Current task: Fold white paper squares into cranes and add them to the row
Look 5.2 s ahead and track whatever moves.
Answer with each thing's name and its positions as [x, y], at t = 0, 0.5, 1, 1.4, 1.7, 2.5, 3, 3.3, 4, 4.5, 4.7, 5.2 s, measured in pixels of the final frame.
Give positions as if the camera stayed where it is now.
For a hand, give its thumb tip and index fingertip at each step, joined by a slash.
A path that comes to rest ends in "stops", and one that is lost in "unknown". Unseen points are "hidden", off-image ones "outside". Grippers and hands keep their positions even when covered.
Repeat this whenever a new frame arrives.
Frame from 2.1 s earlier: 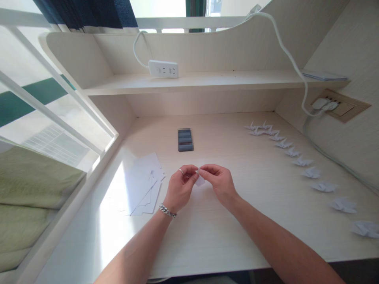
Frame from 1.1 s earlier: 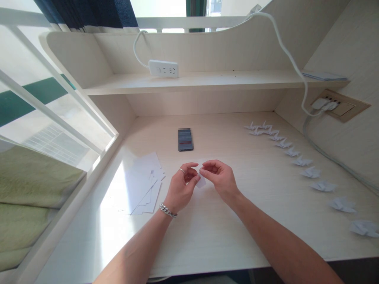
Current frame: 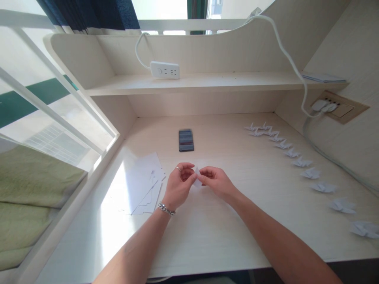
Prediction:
partly folded white paper: [197, 176] [196, 179] [195, 176] [194, 175] [193, 180] [194, 175] [192, 180] [195, 176] [196, 173] [194, 175] [200, 169] [201, 166]
left hand: [198, 174]/[194, 167] [197, 172]/[195, 176] [198, 173]/[196, 176] [196, 171]/[193, 175] [195, 171]/[191, 176] [199, 164]/[196, 168] [189, 157]/[188, 165] [197, 167]/[196, 170] [198, 168]/[196, 169] [185, 158]/[184, 162] [198, 168]/[196, 168] [202, 170]/[198, 161]
right hand: [197, 175]/[196, 175] [197, 178]/[197, 182] [195, 176]/[196, 181] [193, 182]/[196, 188] [191, 181]/[195, 188] [192, 172]/[198, 178] [193, 178]/[196, 183] [195, 174]/[198, 181] [193, 173]/[198, 181] [193, 180]/[196, 185] [197, 170]/[199, 177] [204, 165]/[203, 160]

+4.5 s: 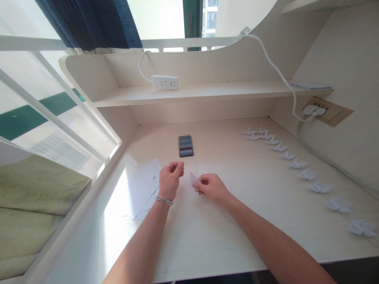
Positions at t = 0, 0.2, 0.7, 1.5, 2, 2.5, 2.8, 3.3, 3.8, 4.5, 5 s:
partly folded white paper: [194, 179] [200, 173] [201, 170] [200, 169] [202, 172] [199, 173] stops
left hand: [186, 163]/[185, 167] [198, 172]/[196, 172] [202, 174]/[198, 166] [201, 174]/[198, 165] [197, 178]/[201, 175] [200, 175]/[194, 172] [201, 175]/[195, 169] [199, 172]/[190, 166] [197, 171]/[194, 170] [194, 167]/[191, 169] [198, 171]/[193, 169]
right hand: [194, 184]/[197, 189] [197, 174]/[199, 181] [204, 169]/[202, 165] [202, 171]/[202, 166] [205, 170]/[203, 174] [200, 173]/[204, 170] [200, 175]/[204, 171] [199, 172]/[202, 167] [195, 179]/[197, 179] [194, 178]/[196, 177] [195, 176]/[197, 176]

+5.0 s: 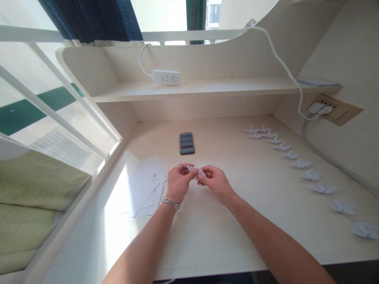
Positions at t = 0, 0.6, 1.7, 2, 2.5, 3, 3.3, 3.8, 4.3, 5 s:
left hand: [198, 170]/[193, 167] [200, 170]/[194, 166] [199, 169]/[197, 165] [200, 170]/[198, 166] [198, 170]/[196, 167] [200, 173]/[195, 168] [200, 170]/[194, 166] [200, 171]/[198, 173] stops
right hand: [195, 174]/[198, 174] [200, 169]/[201, 176] [204, 171]/[201, 170] [203, 171]/[199, 170] [204, 170]/[200, 169] [200, 171]/[202, 169] [199, 171]/[196, 173] [200, 171]/[199, 176] [201, 171]/[203, 165] [199, 169]/[200, 175]

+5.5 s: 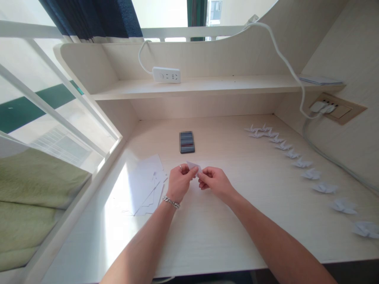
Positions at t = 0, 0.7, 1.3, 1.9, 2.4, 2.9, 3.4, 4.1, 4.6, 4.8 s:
left hand: [200, 168]/[197, 172] [193, 165]/[189, 164] [197, 167]/[195, 168] [196, 166]/[194, 165] [199, 170]/[197, 167] [200, 171]/[198, 166] [200, 171]/[198, 167] [199, 168]/[197, 166] [198, 171]/[196, 169] [198, 172]/[197, 170]
right hand: [196, 172]/[199, 178] [198, 172]/[200, 175] [202, 169]/[204, 169] [209, 160]/[206, 164] [203, 170]/[202, 166] [203, 170]/[201, 165] [202, 170]/[201, 168] [199, 168]/[197, 168] [198, 171]/[198, 168] [200, 171]/[198, 169]

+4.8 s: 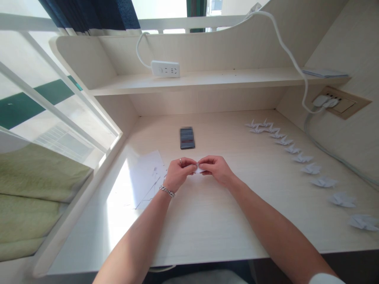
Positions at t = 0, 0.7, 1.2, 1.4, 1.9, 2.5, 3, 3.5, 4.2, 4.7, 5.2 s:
partly folded white paper: [198, 169] [200, 170] [198, 170] [197, 170] [197, 169] [197, 169] [197, 171] [197, 170] [198, 171] [197, 171] [198, 161]
right hand: [199, 166]/[198, 164] [200, 165]/[198, 166] [199, 165]/[199, 165] [197, 166]/[198, 166] [196, 166]/[199, 163] [198, 167]/[201, 163] [199, 170]/[199, 167] [199, 169]/[199, 164] [200, 168]/[202, 166] [200, 170]/[198, 164] [201, 160]/[201, 155]

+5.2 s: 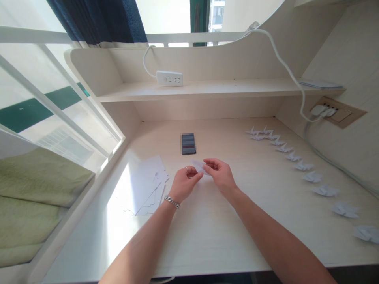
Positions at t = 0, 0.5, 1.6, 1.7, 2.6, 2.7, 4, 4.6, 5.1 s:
partly folded white paper: [200, 167] [200, 169] [199, 170] [199, 170] [200, 177] stops
left hand: [203, 174]/[200, 175] [196, 167]/[195, 169] [198, 172]/[196, 168] [198, 172]/[196, 169] [200, 174]/[198, 172] [200, 174]/[198, 172] [197, 174]/[199, 172] [200, 174]/[197, 172] [201, 176]/[197, 172]
right hand: [203, 166]/[203, 161] [199, 170]/[200, 171] [201, 170]/[199, 165] [200, 170]/[199, 167] [200, 174]/[199, 172] stops

